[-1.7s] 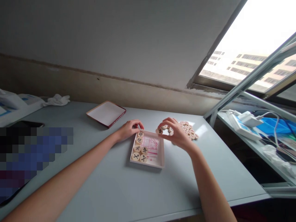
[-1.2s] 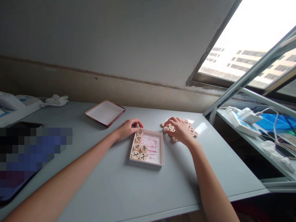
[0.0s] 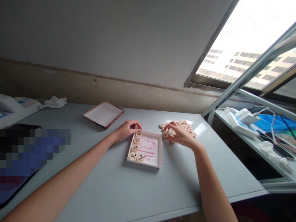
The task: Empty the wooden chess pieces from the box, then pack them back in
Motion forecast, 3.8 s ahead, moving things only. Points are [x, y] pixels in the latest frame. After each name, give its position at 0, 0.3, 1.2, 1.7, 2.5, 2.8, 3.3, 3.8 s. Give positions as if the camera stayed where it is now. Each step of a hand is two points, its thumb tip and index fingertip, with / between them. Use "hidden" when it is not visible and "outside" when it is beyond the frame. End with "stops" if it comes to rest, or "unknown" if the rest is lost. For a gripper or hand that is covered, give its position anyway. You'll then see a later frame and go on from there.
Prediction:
round wooden chess piece: [141, 158] [141, 158] [141, 157] [168, 139] hidden hidden hidden hidden
round wooden chess piece: [138, 134] [138, 134] [138, 134] [138, 134] [134, 132] [169, 144] [169, 144] hidden
round wooden chess piece: [136, 140] [136, 140] [136, 140] [136, 140] [136, 140] [136, 140] [136, 140] [130, 141]
left hand: [138, 130]/[140, 131] [138, 130]/[141, 131] [137, 129]/[140, 130] [138, 131]/[138, 131] [135, 128]/[138, 129] [132, 124]/[132, 125] stops
right hand: [167, 136]/[164, 132] [166, 135]/[163, 134] [145, 160]/[139, 154] [171, 142]/[168, 137] [137, 135]/[134, 131] [145, 129]/[144, 125] [157, 126]/[156, 120] [135, 135]/[129, 136]

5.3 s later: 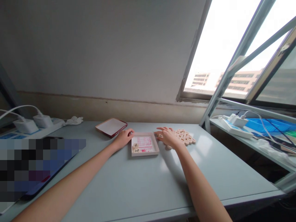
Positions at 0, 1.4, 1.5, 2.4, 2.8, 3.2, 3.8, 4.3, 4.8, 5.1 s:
folded red-and-white chessboard sheet: [145, 144] [145, 144] [145, 144] [145, 144] [145, 144] [145, 144] [145, 144] [145, 144] [142, 149] [164, 144]
round wooden chess piece: [136, 146] [162, 142] [162, 142] hidden hidden hidden hidden hidden hidden hidden
round wooden chess piece: [136, 150] [136, 150] [136, 150] [134, 151] [138, 152] [144, 144] [162, 145] [163, 147] hidden hidden
left hand: [134, 134]/[134, 136] [134, 134]/[134, 136] [134, 134]/[134, 135] [134, 134]/[135, 135] [134, 134]/[135, 136] [134, 134]/[134, 136] [130, 133]/[130, 134] [130, 133]/[131, 135] [132, 134]/[133, 136] [128, 130]/[129, 132]
right hand: [158, 137]/[154, 134] [163, 143]/[163, 140] [163, 142]/[164, 140] [136, 154]/[133, 153] [146, 152]/[134, 155] [146, 146]/[142, 143] [162, 150]/[158, 142] [152, 141]/[150, 139] [142, 144]/[144, 145] [161, 141]/[163, 144]

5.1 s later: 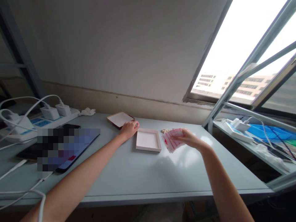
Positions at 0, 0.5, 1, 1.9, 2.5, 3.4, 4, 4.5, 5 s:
folded red-and-white chessboard sheet: [173, 139] [180, 166] [168, 164] [154, 148] [148, 140] stops
left hand: [138, 125]/[138, 127] [137, 118]/[139, 115] [140, 124]/[144, 122] [146, 132]/[147, 131] [145, 135]/[146, 134] [148, 138]/[150, 135] [149, 136]/[147, 137] [148, 137]/[149, 135] [147, 135]/[148, 135]
right hand: [170, 137]/[170, 139] [181, 161]/[175, 149] [169, 155]/[168, 153] unknown

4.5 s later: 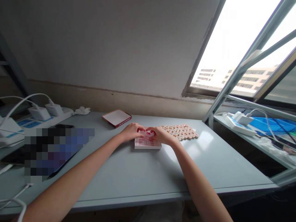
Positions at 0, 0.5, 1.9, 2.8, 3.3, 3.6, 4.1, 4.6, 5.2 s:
folded red-and-white chessboard sheet: [147, 138] [148, 138] [148, 140] [147, 145] stops
round wooden chess piece: hidden hidden hidden [167, 138] [167, 138] [155, 132] [145, 135] [146, 132] [143, 140]
left hand: [146, 135]/[146, 132] [144, 132]/[145, 132] [140, 129]/[138, 128] [140, 127]/[140, 128] [143, 137]/[145, 128] [143, 135]/[145, 129] [143, 129]/[146, 132] [143, 135]/[145, 130] [143, 131]/[145, 131]
right hand: [154, 136]/[144, 132] [150, 133]/[145, 132] [145, 133]/[145, 132] [168, 137]/[165, 134] [170, 141]/[166, 138] [154, 134]/[153, 132] [145, 137]/[144, 131] [148, 132]/[149, 132] [145, 137]/[145, 135]

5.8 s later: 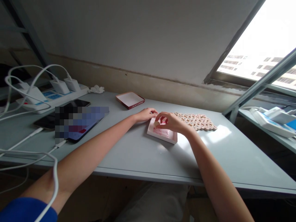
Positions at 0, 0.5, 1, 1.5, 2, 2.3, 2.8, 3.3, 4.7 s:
round wooden chess piece: [156, 125] [155, 121] [157, 120] [156, 119] stops
round wooden chess piece: hidden hidden hidden hidden hidden hidden [182, 120] [174, 116] [161, 119]
left hand: [157, 116]/[159, 116] [157, 114]/[158, 116] [158, 118]/[160, 112] [157, 130]/[161, 115] [159, 129]/[161, 117] [160, 124]/[161, 115] [158, 120]/[159, 115] [164, 126]/[161, 114] [158, 116]/[157, 115]
right hand: [158, 126]/[156, 123] [157, 122]/[153, 123] [156, 124]/[155, 122] [158, 121]/[157, 119] [158, 120]/[157, 118] [167, 116]/[165, 115] [183, 122]/[182, 121] [175, 116]/[175, 115] [179, 118]/[180, 118]

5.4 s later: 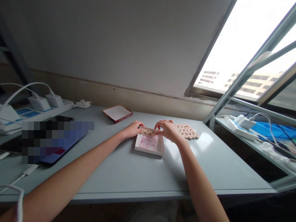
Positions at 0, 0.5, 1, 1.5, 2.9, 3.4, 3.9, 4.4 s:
round wooden chess piece: hidden [163, 127] [158, 133] stops
round wooden chess piece: hidden hidden hidden hidden hidden [170, 134] [148, 136] [146, 137]
right hand: [154, 132]/[156, 130] [162, 126]/[162, 126] [159, 136]/[158, 134] [162, 133]/[162, 134] [151, 135]/[151, 132] [171, 135]/[171, 132] [150, 139]/[148, 136] [157, 131]/[156, 132]

